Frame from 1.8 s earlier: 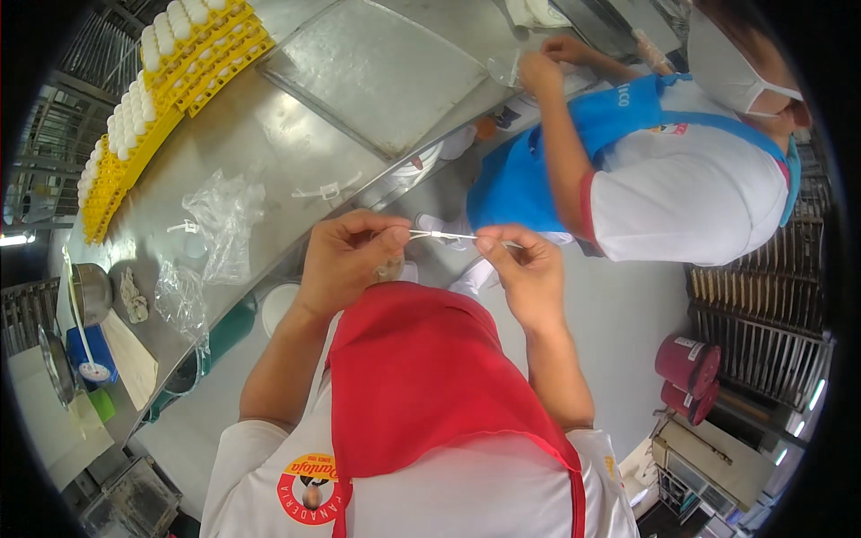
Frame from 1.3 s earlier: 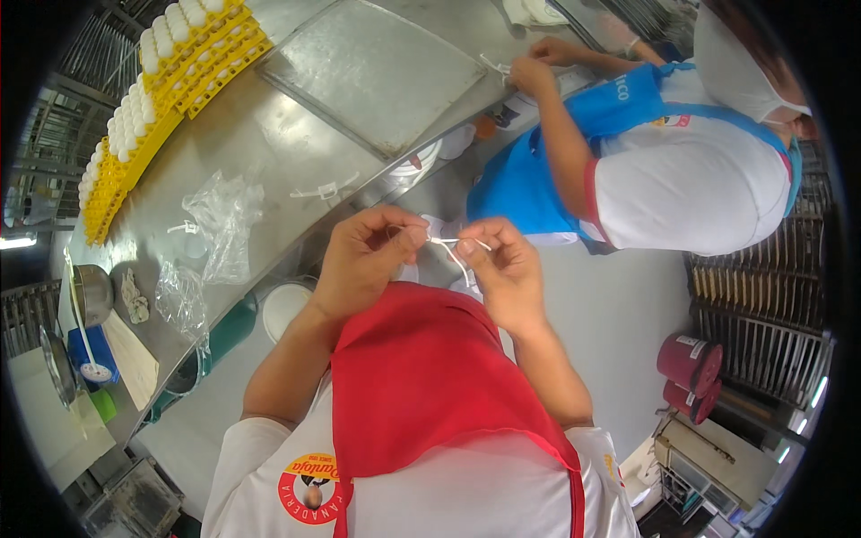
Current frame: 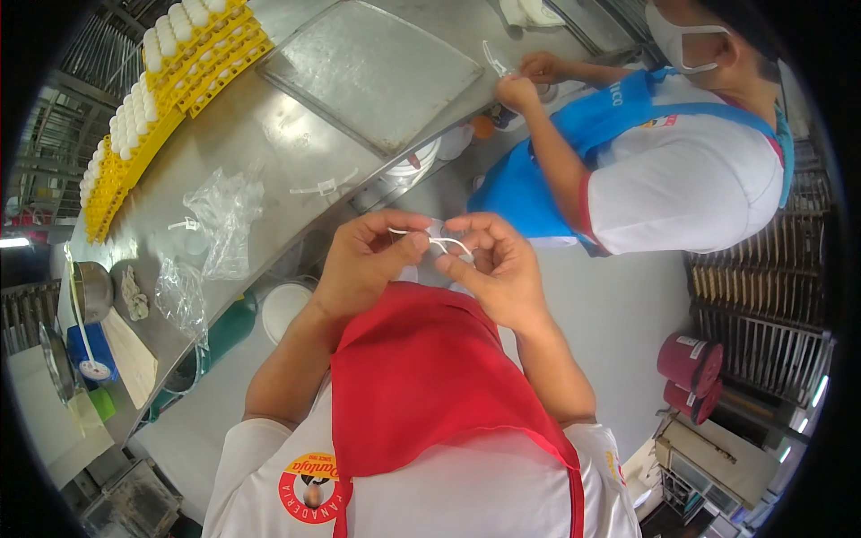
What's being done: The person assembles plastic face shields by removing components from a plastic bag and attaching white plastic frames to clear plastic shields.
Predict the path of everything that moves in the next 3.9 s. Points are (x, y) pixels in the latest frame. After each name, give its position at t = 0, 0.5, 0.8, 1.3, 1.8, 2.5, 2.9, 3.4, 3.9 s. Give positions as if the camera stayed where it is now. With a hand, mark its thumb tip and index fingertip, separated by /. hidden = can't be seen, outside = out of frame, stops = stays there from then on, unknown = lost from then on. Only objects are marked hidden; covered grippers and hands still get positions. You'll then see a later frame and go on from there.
white elastic ear loop: (439, 241) (428, 242) (431, 247) (441, 225) (431, 220) (433, 238) (433, 236) (435, 218) (441, 207)
left hand: (421, 241)/(423, 226) (409, 243)/(412, 225) (423, 246)/(423, 230) (434, 233)/(430, 218) (438, 237)/(433, 214) (429, 232)/(429, 229) (426, 230)/(427, 236) (419, 219)/(425, 224) (424, 214)/(431, 222)
right hand: (443, 261)/(452, 228) (445, 250)/(444, 239) (446, 250)/(442, 240) (457, 222)/(451, 218) (454, 221)/(451, 219) (446, 222)/(443, 217) (446, 223)/(438, 215) (448, 209)/(438, 200) (453, 204)/(446, 199)

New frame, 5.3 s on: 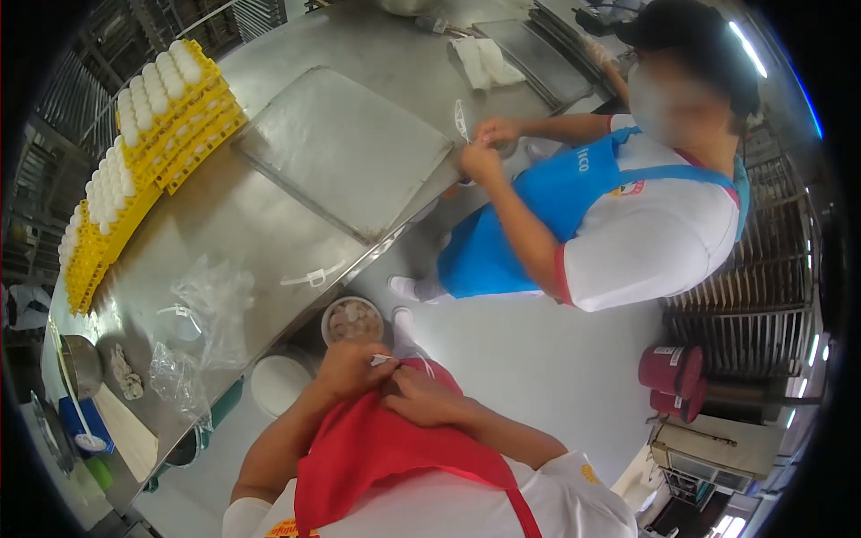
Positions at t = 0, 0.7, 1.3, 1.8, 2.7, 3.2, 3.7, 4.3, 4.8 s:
white elastic ear loop: (382, 360) (412, 343) (388, 327) (362, 309) (319, 315) (295, 298) (301, 296) (321, 296) (328, 295)
left hand: (393, 364)/(387, 358) (423, 347)/(413, 341) (399, 307)/(406, 309) (349, 307)/(368, 289) (299, 315)/(305, 305) (291, 299)/(302, 294) (295, 295)/(306, 290) (294, 288)/(289, 278) (312, 300)/(307, 290)
right hand: (386, 398)/(391, 383) (423, 375)/(424, 367) (445, 333)/(438, 325) (374, 312)/(370, 297) (318, 301)/(314, 303) (298, 297)/(300, 295) (302, 297)/(307, 296) (315, 290)/(314, 289) (320, 295)/(324, 293)

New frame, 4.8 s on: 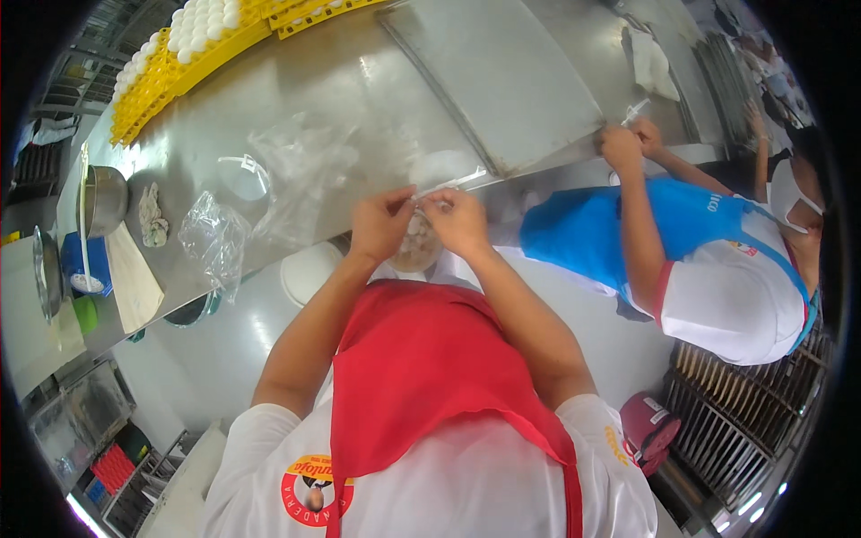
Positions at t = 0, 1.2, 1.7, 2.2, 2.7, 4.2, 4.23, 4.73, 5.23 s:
white elastic ear loop: (433, 206) (435, 206) (435, 210) (434, 210) (436, 210) (506, 206) (510, 204) (496, 276) (452, 361)
clear face shield with white frame: (445, 174) (443, 167) (441, 171) (441, 173) (442, 171) (424, 222) (425, 220) (410, 241) (406, 247)
left hand: (412, 204)/(409, 191) (419, 204)/(415, 195) (419, 210)/(416, 200) (418, 211)/(415, 202) (420, 210)/(416, 200) (467, 202)/(468, 167) (470, 201)/(471, 164) (402, 246)/(391, 224) (400, 268)/(391, 260)
right hand: (426, 203)/(428, 202) (435, 208)/(435, 208) (435, 209)/(436, 208) (437, 211)/(440, 209) (435, 209)/(437, 201) (483, 195)/(484, 192) (486, 193)/(485, 192) (497, 254)/(495, 254) (457, 343)/(454, 346)

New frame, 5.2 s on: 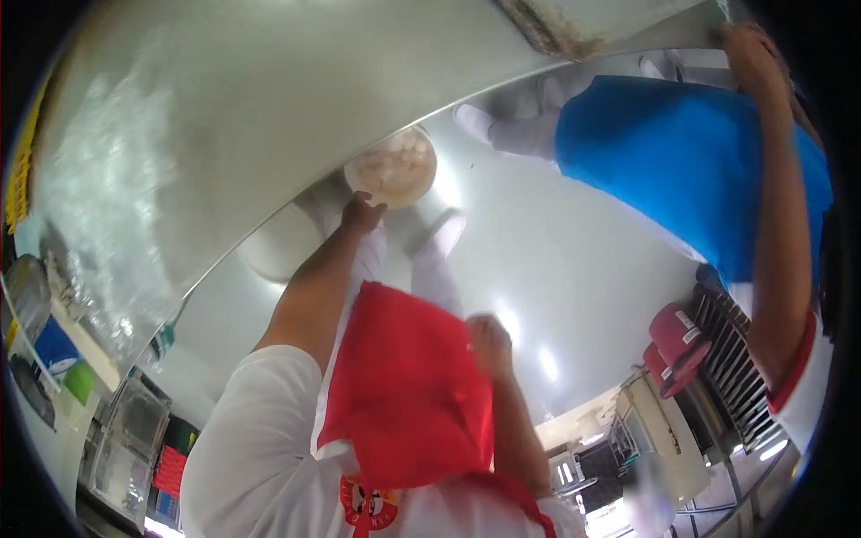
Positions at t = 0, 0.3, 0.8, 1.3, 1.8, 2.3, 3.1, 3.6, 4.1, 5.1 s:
white elastic ear loop: (470, 347) (477, 342) (483, 362) outside outside outside outside outside outside outside
clear face shield with white frame: (384, 177) (386, 170) (409, 232) outside outside outside outside outside outside outside
left hand: (381, 206)/(367, 196) (386, 179)/(368, 166) (413, 265)/(412, 257) outside unknown
right hand: (474, 322)/(470, 324) (480, 323)/(477, 326) (491, 335)/(483, 336) outside outside outside outside outside outside outside

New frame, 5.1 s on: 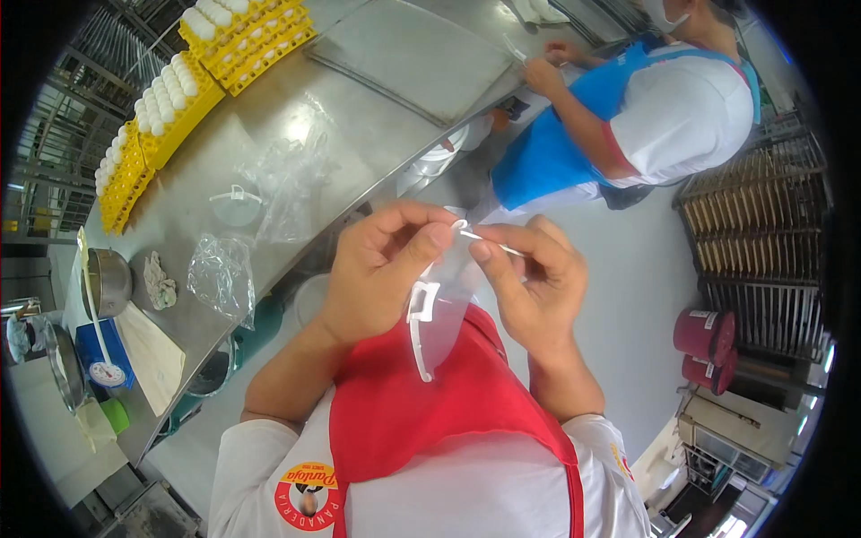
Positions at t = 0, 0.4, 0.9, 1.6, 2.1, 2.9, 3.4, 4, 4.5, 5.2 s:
white elastic ear loop: (495, 245) (499, 237) (474, 230) (472, 234) (493, 256) (503, 253) (501, 272) (501, 284) (500, 293) (481, 277)
clear face shield with white frame: (437, 305) (436, 297) (445, 296) (443, 301) (451, 296) (438, 307) (436, 324) (440, 331) stops
left hand: (439, 232)/(448, 226) (437, 231)/(445, 217) (446, 226)/(453, 212) (453, 239)/(456, 218) (451, 241)/(453, 228) (453, 254)/(451, 244) (453, 271)/(460, 255) (459, 280)/(459, 269) (461, 285)/(461, 273) (457, 278)/(456, 267)
right hand: (473, 249)/(482, 233) (468, 232)/(477, 221) (471, 236)/(482, 229) (472, 247)/(483, 232) (471, 246)/(484, 230) (475, 262)/(481, 253) (474, 280)/(479, 270) (482, 287)/(487, 279) (484, 290)/(490, 283) (486, 278)/(491, 271)

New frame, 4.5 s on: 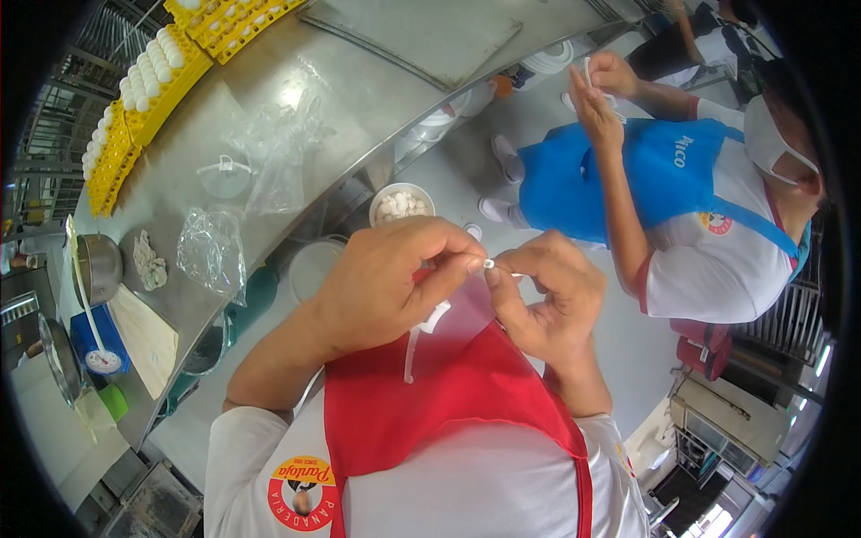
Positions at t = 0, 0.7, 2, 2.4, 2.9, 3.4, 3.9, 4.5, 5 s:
white elastic ear loop: (513, 274) (491, 256) hidden hidden (449, 205) (446, 218) (420, 197) (420, 191) (429, 255)
clear face shield with white frame: (447, 320) (445, 315) (415, 311) (409, 291) (424, 287) (414, 297) (418, 273) (423, 234) (419, 241)
left hand: (470, 265)/(470, 251) (466, 258)/(465, 244) (420, 256)/(418, 238) (403, 231)/(402, 212) (401, 225)/(411, 215) (398, 245)/(406, 229) (398, 225)/(413, 198) (401, 216)/(413, 192) (391, 228)/(409, 207)
right hand: (494, 270)/(502, 263) (498, 257)/(504, 250) (442, 252)/(442, 236) (430, 230)/(432, 213) (427, 239)/(435, 225) (420, 250)/(424, 237) (426, 220)/(438, 215) (435, 195)/(436, 194) (432, 209)/(421, 213)

